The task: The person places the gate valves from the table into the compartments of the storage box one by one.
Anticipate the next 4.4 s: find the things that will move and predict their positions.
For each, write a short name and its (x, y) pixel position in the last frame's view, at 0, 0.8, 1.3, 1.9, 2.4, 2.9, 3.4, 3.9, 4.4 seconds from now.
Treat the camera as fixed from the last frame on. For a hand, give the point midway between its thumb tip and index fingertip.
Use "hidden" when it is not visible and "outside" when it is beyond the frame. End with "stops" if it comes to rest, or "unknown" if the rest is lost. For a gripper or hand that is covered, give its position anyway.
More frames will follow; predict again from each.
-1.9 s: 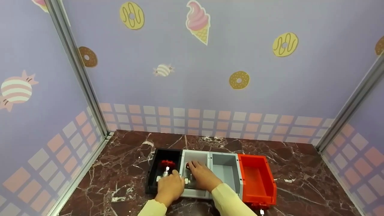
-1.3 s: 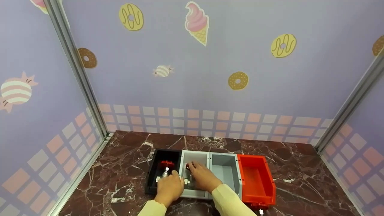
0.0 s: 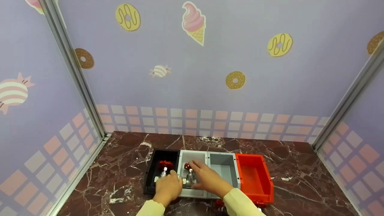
left hand: (177, 175) (176, 175) (176, 175) (176, 175) (176, 172) (182, 168) (189, 169) (194, 172) (198, 174)
right hand: (188, 172) (192, 177) (198, 183) (210, 189) (213, 195) (215, 205) (214, 212) stops

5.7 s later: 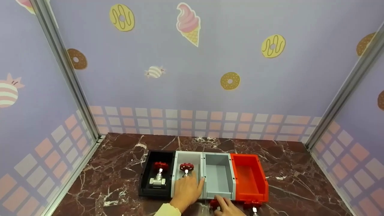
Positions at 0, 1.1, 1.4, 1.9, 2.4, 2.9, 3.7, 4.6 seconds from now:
metal gate valve with red handwheel: (219, 212) (218, 213) (219, 213) (219, 211) (221, 207) (222, 200) (222, 193) (220, 187)
right hand: (213, 214) (209, 206) (211, 206) (211, 200) (214, 197) (216, 199) (220, 189) (218, 184)

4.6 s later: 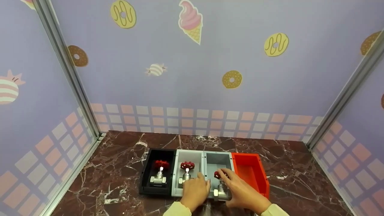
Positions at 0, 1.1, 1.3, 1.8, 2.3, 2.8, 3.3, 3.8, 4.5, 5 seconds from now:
metal gate valve with red handwheel: (221, 186) (220, 182) (219, 180) (219, 177) stops
right hand: (219, 183) (219, 178) (218, 178) (217, 175) (216, 173) (216, 171) (215, 172) stops

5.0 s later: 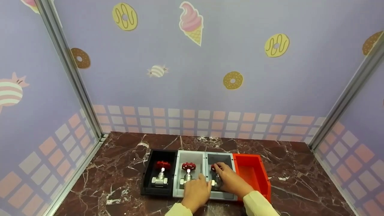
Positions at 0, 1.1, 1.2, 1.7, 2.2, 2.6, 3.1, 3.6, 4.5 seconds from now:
left hand: (205, 179) (205, 175) (205, 174) (213, 173) (221, 176) (225, 179) (230, 178) (233, 177) (236, 180)
right hand: (213, 172) (214, 173) (215, 172) (225, 172) (234, 175) (238, 179) (242, 183) (246, 189) (248, 205)

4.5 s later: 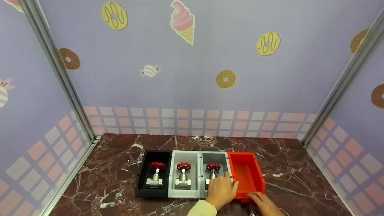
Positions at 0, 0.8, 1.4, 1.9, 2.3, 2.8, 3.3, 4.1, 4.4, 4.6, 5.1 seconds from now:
metal gate valve with red handwheel: (253, 212) (253, 212) (253, 212) (252, 213) (252, 212) (252, 212) (253, 212) (253, 209) (253, 206) (253, 204) (251, 198)
right hand: (244, 202) (245, 205) (244, 205) (243, 207) (245, 206) (245, 205) (247, 203) (249, 198) (248, 197) (249, 195) (247, 198)

